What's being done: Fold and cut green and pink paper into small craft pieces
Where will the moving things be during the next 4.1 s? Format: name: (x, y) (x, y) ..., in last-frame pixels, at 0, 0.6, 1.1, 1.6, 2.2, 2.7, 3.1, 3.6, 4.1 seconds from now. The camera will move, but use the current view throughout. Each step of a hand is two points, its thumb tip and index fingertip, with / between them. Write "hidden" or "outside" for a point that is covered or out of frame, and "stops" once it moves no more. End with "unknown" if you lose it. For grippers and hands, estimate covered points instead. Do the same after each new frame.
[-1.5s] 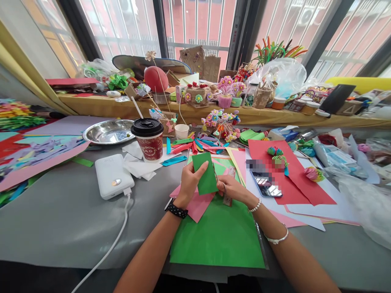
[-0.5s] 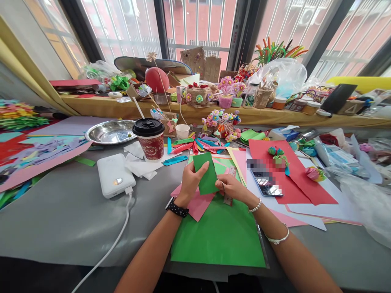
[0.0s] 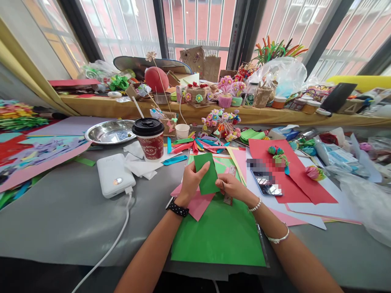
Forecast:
small folded green paper: (207, 173) (208, 174) (209, 175) (209, 175) (211, 175) (211, 176) (212, 177) (210, 175) (213, 179)
small metal scissors: (221, 183) (221, 182) (222, 181) (222, 182) (223, 181) (223, 180) (224, 180) (230, 162) (239, 160)
left hand: (209, 164)/(208, 165) (210, 164)/(209, 166) (211, 165)/(210, 166) (213, 165)/(211, 166) (213, 166)/(211, 168) (215, 167)/(212, 171) (215, 168)/(212, 172) (215, 168)/(214, 169) (219, 174)/(217, 176)
right hand: (215, 181)/(222, 189) (216, 180)/(222, 189) (216, 180)/(223, 188) (217, 178)/(223, 187) (217, 178)/(222, 187) (218, 177)/(223, 186) (219, 176)/(224, 185) (226, 166)/(223, 178) (227, 166)/(227, 170)

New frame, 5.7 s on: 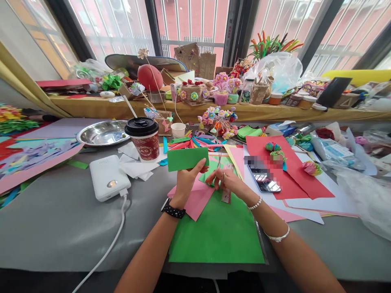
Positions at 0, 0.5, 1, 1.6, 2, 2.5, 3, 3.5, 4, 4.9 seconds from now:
small metal scissors: (219, 169) (212, 178) (211, 179) (211, 179) (211, 179) (212, 178) (213, 177) (213, 177) (213, 176) (215, 173)
left hand: (206, 161)/(206, 167) (205, 161)/(203, 166) (205, 163)/(204, 170) (204, 162)/(205, 172) (203, 163)/(204, 173) (204, 163)/(205, 174) (205, 164)/(205, 176) (206, 164)/(205, 176) (207, 165)/(206, 176) (210, 167)/(209, 178)
right hand: (215, 168)/(208, 186) (212, 182)/(202, 200) (212, 183)/(201, 200) (213, 183)/(205, 204) (214, 182)/(208, 203) (213, 182)/(210, 202) (213, 182)/(211, 203) (214, 182)/(212, 202) (213, 181)/(212, 200) (218, 176)/(210, 197)

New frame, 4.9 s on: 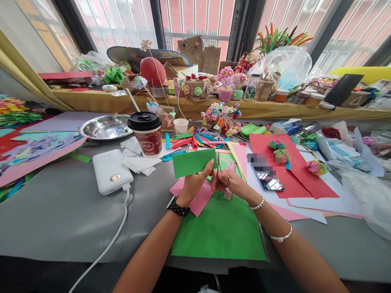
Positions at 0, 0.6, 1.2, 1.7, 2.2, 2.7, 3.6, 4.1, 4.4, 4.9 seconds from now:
small folded green paper: (194, 162) (204, 159) (206, 159) (218, 166) (216, 174) (216, 173) (221, 175) (215, 174) (218, 174) (221, 175)
small metal scissors: (219, 169) (228, 166) (225, 171) hidden hidden hidden hidden hidden hidden hidden
left hand: (213, 164)/(211, 175) (216, 170)/(207, 181) (218, 171)/(215, 173) (219, 171)/(219, 166) (214, 164)/(213, 168) (213, 163)/(213, 167) (215, 166)/(215, 168) (211, 166)/(211, 170) stops
right hand: (222, 172)/(213, 193) (222, 171)/(226, 168) (225, 167)/(226, 167) (225, 162)/(223, 166) (222, 166)/(220, 169) (222, 163)/(219, 166) (222, 167)/(219, 170) (228, 165)/(225, 169) (228, 161)/(226, 160) (223, 165)/(222, 168)

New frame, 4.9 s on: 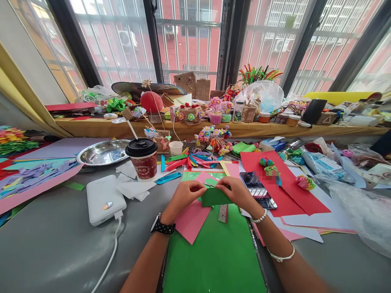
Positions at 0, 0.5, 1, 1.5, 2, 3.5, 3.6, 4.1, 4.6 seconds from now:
small folded green paper: (216, 196) (214, 195) (209, 191) (211, 193) (211, 190) (212, 189) (211, 191) (210, 189) (214, 185)
left hand: (206, 189)/(207, 192) (204, 185)/(205, 186) (202, 185)/(203, 188) (206, 185)/(208, 189) (196, 178)/(198, 176) (198, 179)/(201, 177) (204, 183)/(206, 183) (203, 182)/(204, 184) (196, 179)/(196, 173)
right hand: (217, 186)/(216, 189) (217, 185)/(216, 188) (220, 182)/(219, 185) (213, 185)/(212, 188) (216, 183)/(215, 187) (217, 183)/(214, 186) (215, 185)/(212, 188) (221, 178)/(219, 179) (222, 177)/(222, 181)

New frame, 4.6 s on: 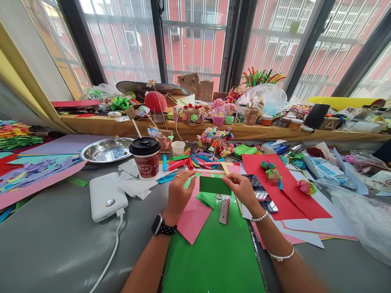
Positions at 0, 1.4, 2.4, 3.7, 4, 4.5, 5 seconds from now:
small folded green paper: (215, 186) (215, 190) (224, 196) (224, 198) (224, 193) stops
left hand: (198, 179)/(198, 173) (209, 185)/(212, 179) (215, 187)/(214, 187) (218, 182)/(221, 183) (217, 179)/(216, 182) stops

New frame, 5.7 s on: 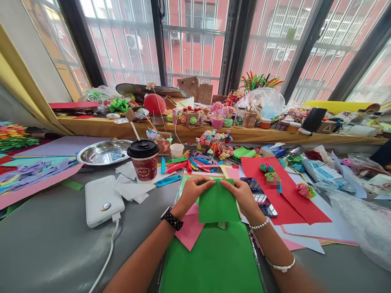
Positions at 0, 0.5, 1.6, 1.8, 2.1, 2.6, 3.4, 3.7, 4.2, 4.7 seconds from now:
small folded green paper: (218, 202) (216, 192) (218, 185) (217, 184) (217, 184) (216, 183) (222, 189) (223, 191) (224, 191) (221, 186)
left hand: (215, 183)/(215, 184) (211, 178)/(212, 179) (216, 183)/(216, 181) (216, 183)/(215, 181) (215, 182)/(215, 180) (216, 183)/(215, 182) (210, 188)/(213, 187) (214, 192)/(216, 190) (213, 192)/(215, 191) (209, 188)/(212, 184)

